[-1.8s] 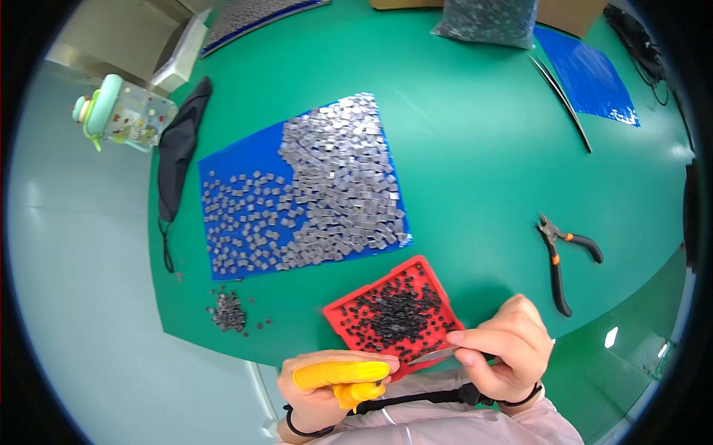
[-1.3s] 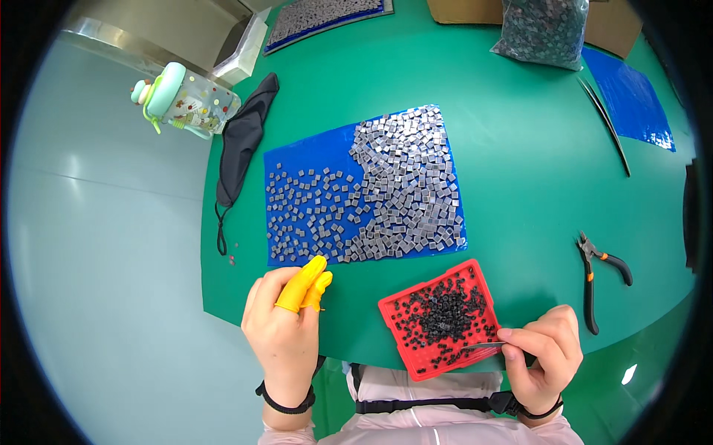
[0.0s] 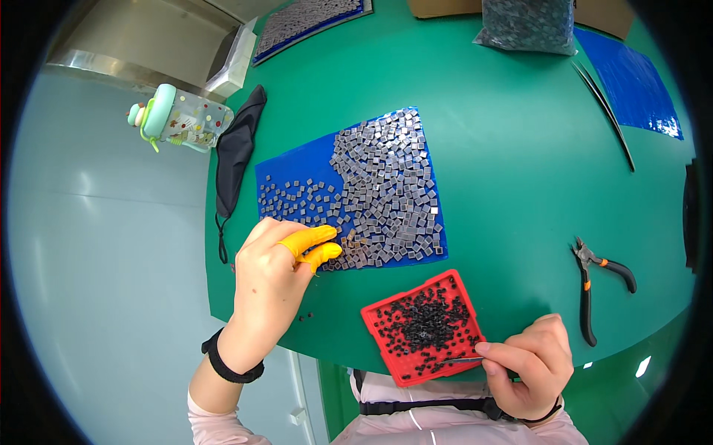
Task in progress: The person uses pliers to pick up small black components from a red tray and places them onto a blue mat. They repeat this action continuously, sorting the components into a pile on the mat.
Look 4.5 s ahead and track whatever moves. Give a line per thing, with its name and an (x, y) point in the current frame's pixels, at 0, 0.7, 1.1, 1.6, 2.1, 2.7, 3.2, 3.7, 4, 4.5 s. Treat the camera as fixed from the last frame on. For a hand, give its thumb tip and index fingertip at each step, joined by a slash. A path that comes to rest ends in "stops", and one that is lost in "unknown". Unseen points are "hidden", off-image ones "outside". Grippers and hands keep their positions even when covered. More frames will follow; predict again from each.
orange-and-black pliers: (594, 271) (594, 271) (594, 271) (594, 271) (594, 271) (594, 271) (594, 271) (594, 271) (587, 286) (468, 387)
flat silver blade: (472, 359) (472, 360) (472, 360) (495, 362) (490, 350) (609, 248) (637, 264) stops
left hand: (318, 254)/(322, 230) (319, 253)/(324, 221) (312, 260)/(315, 223) (306, 334)/(293, 321) (316, 330)/(306, 324) (346, 329)/(339, 315) (344, 329)/(340, 318) (381, 342)/(381, 330) (374, 351)/(373, 339) (393, 355)/(387, 349)

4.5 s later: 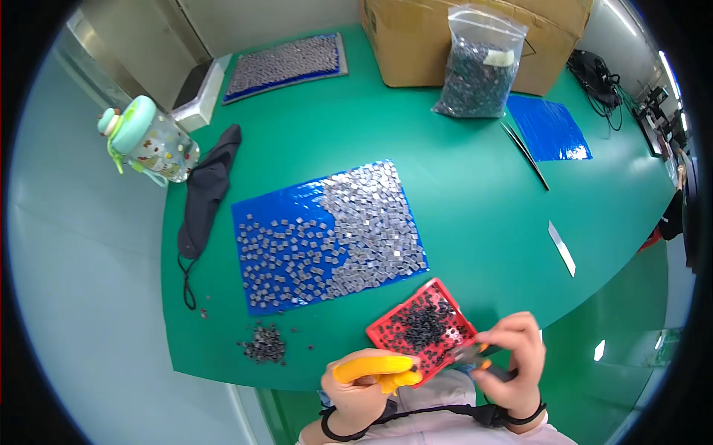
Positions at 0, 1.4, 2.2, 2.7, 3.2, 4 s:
orange-and-black pliers: (480, 356) (458, 372) (458, 373) (463, 369) stops
small dark component: (414, 368) (416, 379) (416, 381) (428, 376) (421, 380) (422, 378)
left hand: (401, 363)/(395, 359) (394, 374)/(393, 357) (418, 383)/(419, 371) (421, 386)/(414, 364) (425, 378)/(413, 354) (409, 367)/(402, 364)
right hand: (468, 373)/(483, 338) (450, 384)/(460, 353) stops

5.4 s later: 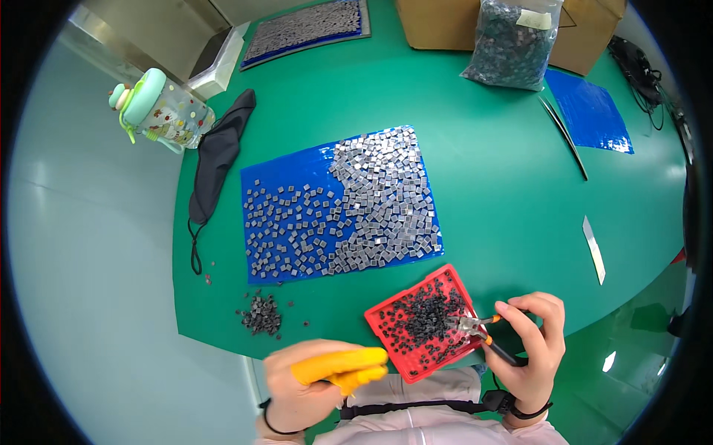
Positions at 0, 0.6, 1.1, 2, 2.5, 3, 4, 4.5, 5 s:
orange-and-black pliers: (490, 330) (512, 320) (512, 320) (510, 319) (507, 316) (474, 358) (468, 361) (470, 362) (479, 365)
small dark component: hidden hidden hidden hidden hidden hidden (424, 364) (427, 369) (438, 369)
left hand: (376, 361)/(368, 350) (316, 259)/(318, 239) (314, 257)/(322, 238) (300, 278)/(310, 247) (284, 321)/(281, 304) (404, 359)/(394, 338) (423, 364)/(422, 345) (419, 366)/(423, 356) (433, 364)/(442, 337)
right hand: (491, 345)/(502, 309) (503, 336)/(518, 297) (506, 338)/(522, 296) (506, 335)/(520, 294) (505, 332)/(516, 293) (467, 369)/(480, 331) (462, 369)/(471, 340) (461, 371)/(471, 344) (466, 374)/(480, 342)

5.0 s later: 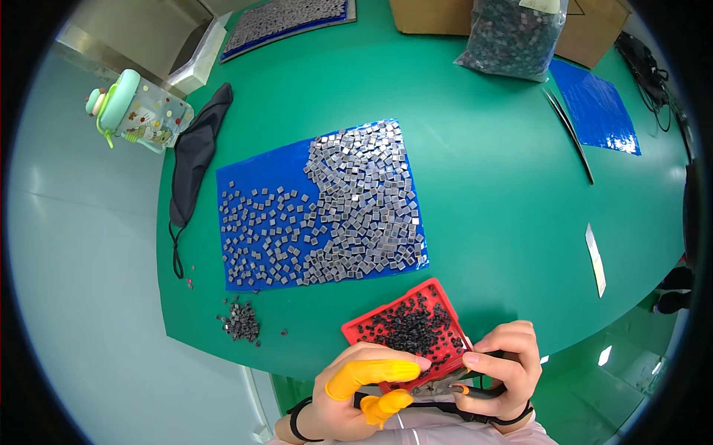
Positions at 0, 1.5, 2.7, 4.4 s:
orange-and-black pliers: (463, 382) (459, 377) (451, 349) hidden
left hand: (410, 384)/(421, 358) (401, 385)/(394, 364) (290, 279)/(300, 236) (281, 277)/(299, 242)
right hand: (450, 388)/(464, 360) (447, 382)/(462, 354) (458, 364)/(463, 328) unknown

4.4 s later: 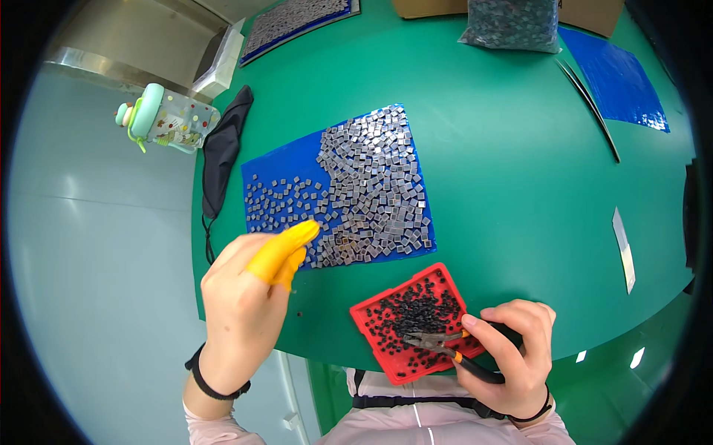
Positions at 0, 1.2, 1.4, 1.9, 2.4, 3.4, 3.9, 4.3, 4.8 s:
small dark component: hidden hidden hidden hidden hidden hidden (346, 322) (402, 346) (404, 343)
left hand: (293, 262)/(307, 228) (309, 281)/(324, 242) (311, 278)/(327, 239) (299, 278)/(314, 243) (270, 319)/(266, 298) (271, 289)/(264, 278) (338, 330)/(327, 318) (394, 353)/(389, 327) (390, 347)/(383, 331)

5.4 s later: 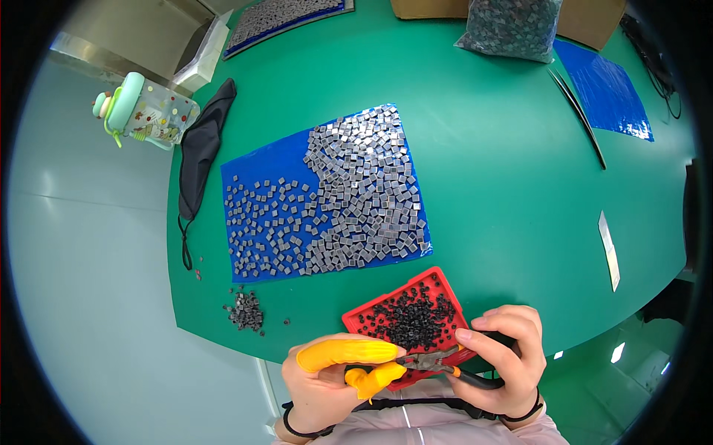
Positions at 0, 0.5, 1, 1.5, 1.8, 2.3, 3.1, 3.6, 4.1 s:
orange-and-black pliers: (456, 360) (456, 362) (459, 374) (463, 377) (463, 376) (467, 376) (457, 346) (452, 348) (450, 347)
small dark component: (402, 360) (404, 365) (411, 379) (412, 382) (413, 384) (415, 384) hidden hidden hidden
left hand: (398, 370)/(387, 343) (389, 370)/(375, 352) (406, 378)/(405, 363) (397, 373)/(404, 355) (403, 393)/(393, 372) (409, 383)/(403, 362) (284, 274)/(285, 251) (293, 246)/(296, 228) (291, 248)/(294, 225)
right hand: (455, 370)/(461, 337) (456, 373)/(460, 341) (453, 380)/(460, 352) (454, 384)/(464, 354) (455, 381)/(466, 352) (458, 382)/(468, 353) (455, 364)/(468, 321) (455, 363)/(463, 326) (455, 361)/(461, 324)

